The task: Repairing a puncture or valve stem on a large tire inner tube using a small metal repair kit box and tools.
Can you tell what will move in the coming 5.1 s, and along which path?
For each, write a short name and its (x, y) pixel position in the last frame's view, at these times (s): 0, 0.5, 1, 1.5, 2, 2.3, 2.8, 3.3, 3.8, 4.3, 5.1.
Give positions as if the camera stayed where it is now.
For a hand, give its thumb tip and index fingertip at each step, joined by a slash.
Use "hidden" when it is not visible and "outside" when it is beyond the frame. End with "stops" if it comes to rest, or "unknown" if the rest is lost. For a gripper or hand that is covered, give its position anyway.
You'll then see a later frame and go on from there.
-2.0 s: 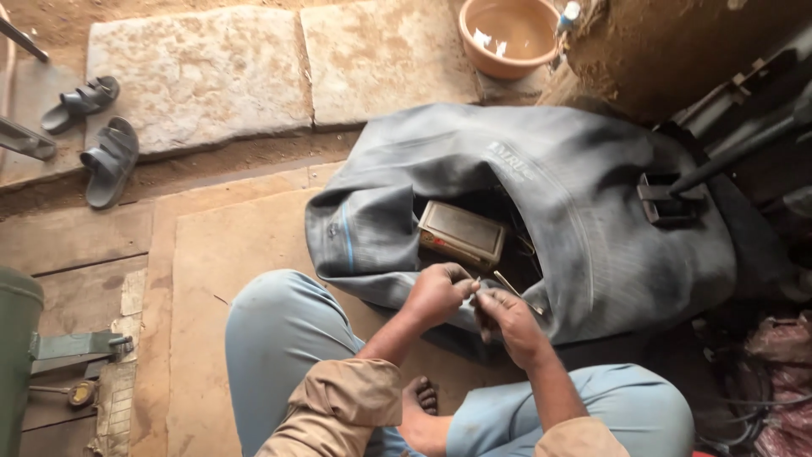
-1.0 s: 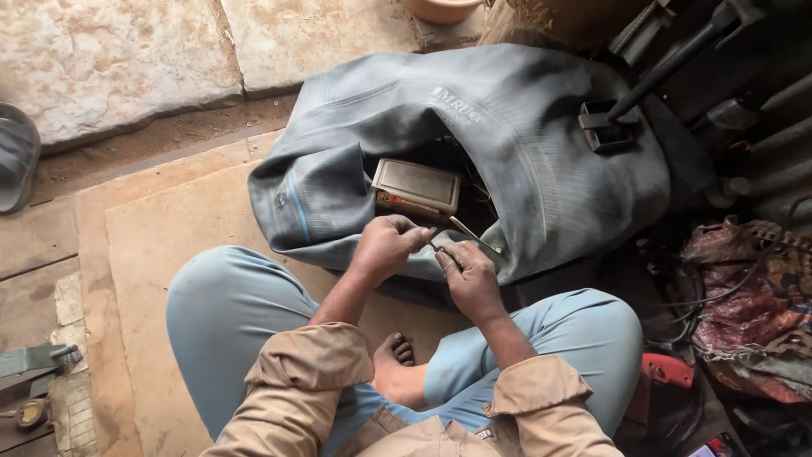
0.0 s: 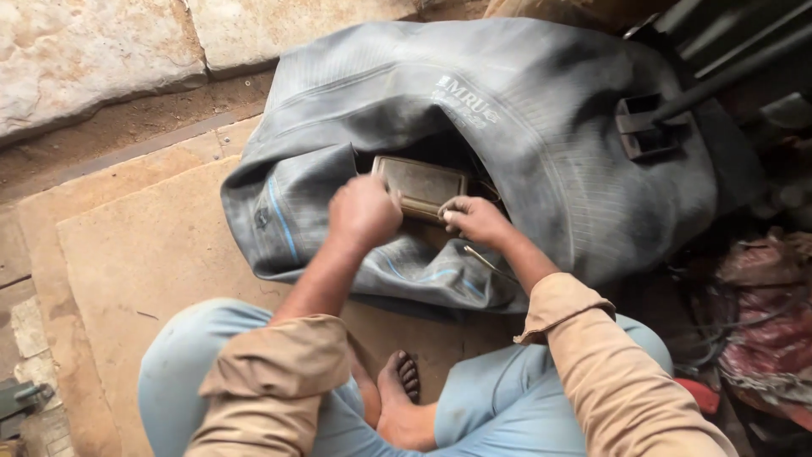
brass valve stem of the inner tube: (482, 259) (482, 259) (482, 259) (507, 270) (482, 237) stops
left hand: (397, 193)/(384, 194) (417, 244)/(410, 237) (441, 247)/(445, 242) (493, 294)/(514, 260) (421, 237)/(423, 218) (416, 236)/(414, 217) (431, 220)/(431, 202) (412, 216)/(404, 213) (400, 183)/(396, 150) (409, 201)/(404, 189) (424, 219)/(419, 199)
right hand: (445, 215)/(440, 215) (455, 202)/(453, 197) (458, 189)/(453, 190) (459, 192)/(454, 194) (455, 187)/(449, 182) (456, 185)/(453, 173) (450, 192)/(446, 195) (450, 198)/(445, 195) (455, 215)/(461, 188) (463, 203)/(474, 169) (459, 204)/(471, 171)

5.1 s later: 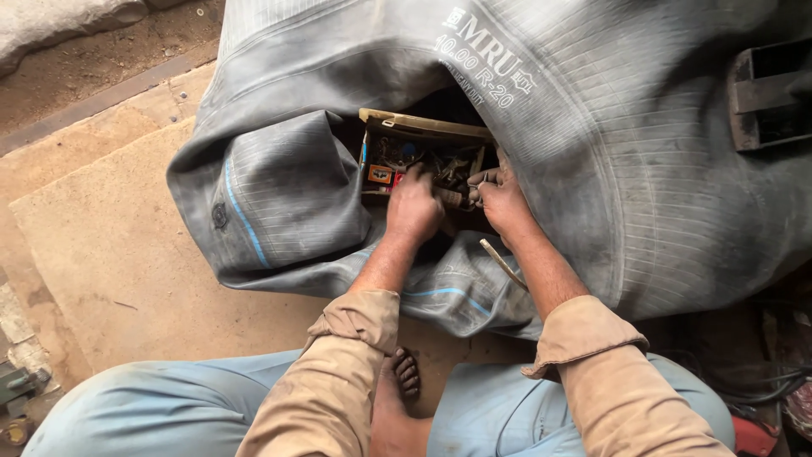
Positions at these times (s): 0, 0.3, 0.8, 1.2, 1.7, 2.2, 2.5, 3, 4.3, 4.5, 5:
small tin repair kit box with hinged lid: (422, 157) (424, 161) (425, 160) (421, 160) (422, 165) (424, 167) (425, 166) (422, 167) (398, 186) (414, 200) (414, 200)
left hand: (436, 198)/(430, 170) (389, 163)/(388, 162) (389, 176)/(387, 168) (379, 153)/(378, 154) (377, 158)/(381, 159) (394, 153)/(390, 156) (400, 156)/(399, 158) (402, 161)/(401, 155) (403, 181)/(381, 168) (405, 187)/(387, 172) (468, 292)/(457, 270)
right hand: (481, 188)/(500, 137) (482, 188)/(501, 138) (481, 189)/(497, 141) (478, 191)/(493, 144) (476, 194)/(489, 150) (478, 189)/(484, 158) (478, 188)/(485, 158) (469, 186)/(484, 158) (420, 194)/(413, 183) (417, 217)/(410, 206) (581, 332)/(576, 325)

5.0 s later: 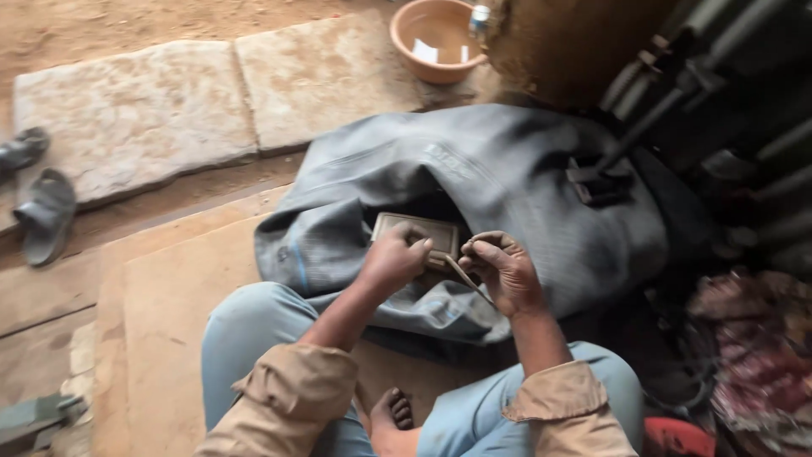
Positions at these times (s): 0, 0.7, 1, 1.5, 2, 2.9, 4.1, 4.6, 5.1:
brass valve stem of the inner tube: (468, 279) (468, 279) (468, 279) (468, 279) (486, 302) (483, 300) (482, 292) stops
left hand: (432, 240)/(428, 240) (438, 275)/(425, 267) (440, 279)/(425, 271) (444, 290)/(434, 270) (477, 296)/(482, 292) (480, 293)/(484, 291) (406, 230)/(412, 216) (397, 251)/(398, 246) (425, 244)/(419, 234)
right hand: (481, 245)/(477, 240) (498, 243)/(489, 237) (503, 241)/(496, 237) (505, 235)/(500, 232) (485, 251)/(480, 253) (490, 271)/(482, 268) (480, 284)/(477, 285) stops

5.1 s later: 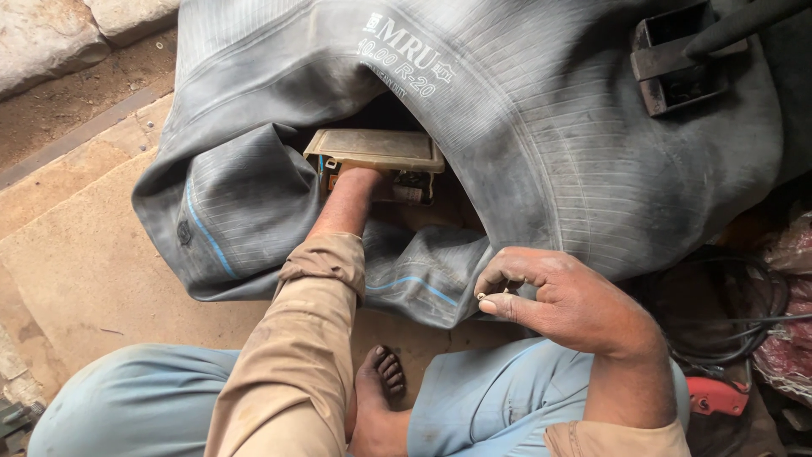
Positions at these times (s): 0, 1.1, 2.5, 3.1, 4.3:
small tin repair kit box with hinged lid: (377, 163) (373, 172) (389, 255) stops
thin bent metal rod: hidden hidden (384, 195) (395, 250) (407, 255)
left hand: (400, 150)/(390, 132) (375, 208)/(372, 193) (350, 238)/(369, 210) (370, 236)/(385, 226) (400, 251)/(400, 242)
right hand: (485, 306)/(479, 297) (486, 309)/(484, 302) (479, 308)/(473, 293) (465, 313)/(459, 284) (465, 297)/(462, 276)

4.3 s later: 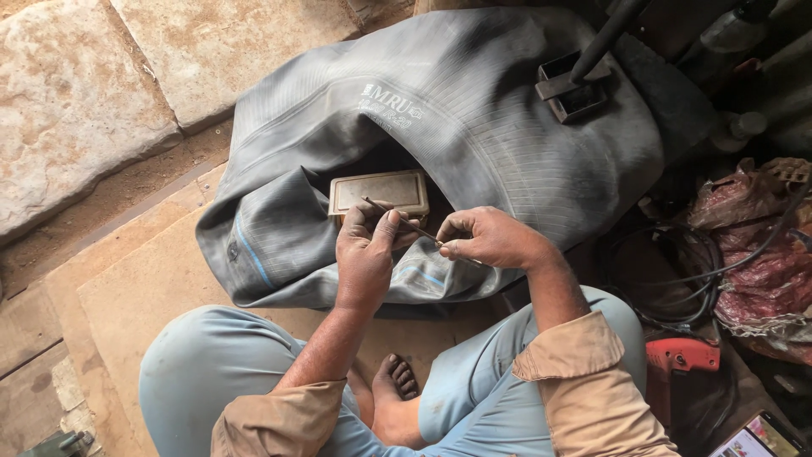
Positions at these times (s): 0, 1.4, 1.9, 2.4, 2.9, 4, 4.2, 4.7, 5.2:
thin bent metal rod: (397, 217) (395, 213) (392, 213) (388, 209) (382, 207) (377, 207) (383, 205) (385, 206) (370, 222)
brass valve stem of the inner tube: (461, 254) (457, 251) (456, 254) (457, 252) (456, 251) (446, 249) (447, 251) (441, 255) (438, 259)
left hand: (392, 213)/(392, 209) (397, 218)/(403, 205) (397, 221)/(400, 207) (403, 221)/(403, 221) (399, 219)/(407, 211) (402, 217)/(404, 212) (407, 216)/(411, 211) (406, 213)/(414, 222) (399, 211)/(415, 219)
right hand: (442, 253)/(441, 245) (434, 235)/(419, 233) (418, 230)/(412, 236) (416, 229)/(414, 233) (417, 228)/(415, 235) (437, 199)/(428, 195) (399, 195)/(396, 184) (358, 203)/(361, 192) (352, 215)/(353, 207)

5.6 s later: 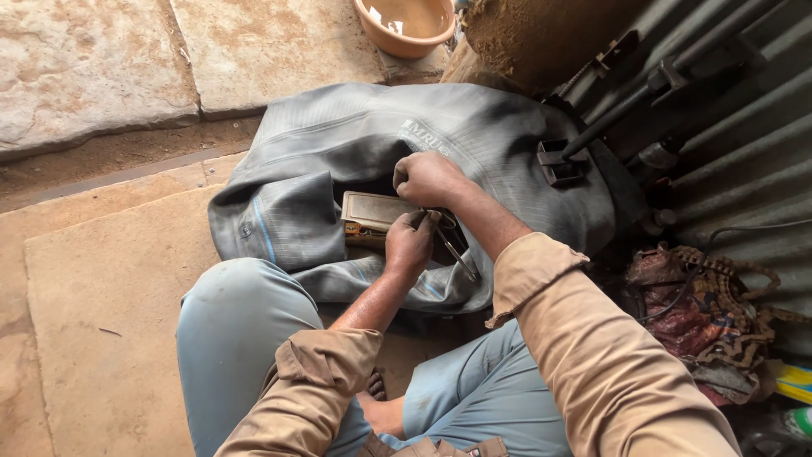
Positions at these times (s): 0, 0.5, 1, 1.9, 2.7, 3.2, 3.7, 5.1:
thin bent metal rod: (420, 207) (422, 205) (419, 207) (419, 211) (420, 200) (427, 205) hidden (435, 217)
left hand: (437, 212)/(439, 220) (436, 218)/(437, 214) (436, 213)/(436, 213) (438, 214)/(441, 216) (443, 217)/(446, 219) (447, 220)/(444, 225) (440, 218)/(442, 219) (430, 185)/(418, 207)
right hand: (402, 193)/(400, 187) (406, 197)/(411, 189) (407, 200)/(410, 184) (424, 209)/(420, 203) (426, 208)/(424, 202) (422, 204)/(421, 199) (411, 199)/(430, 192) (461, 246)/(449, 248)

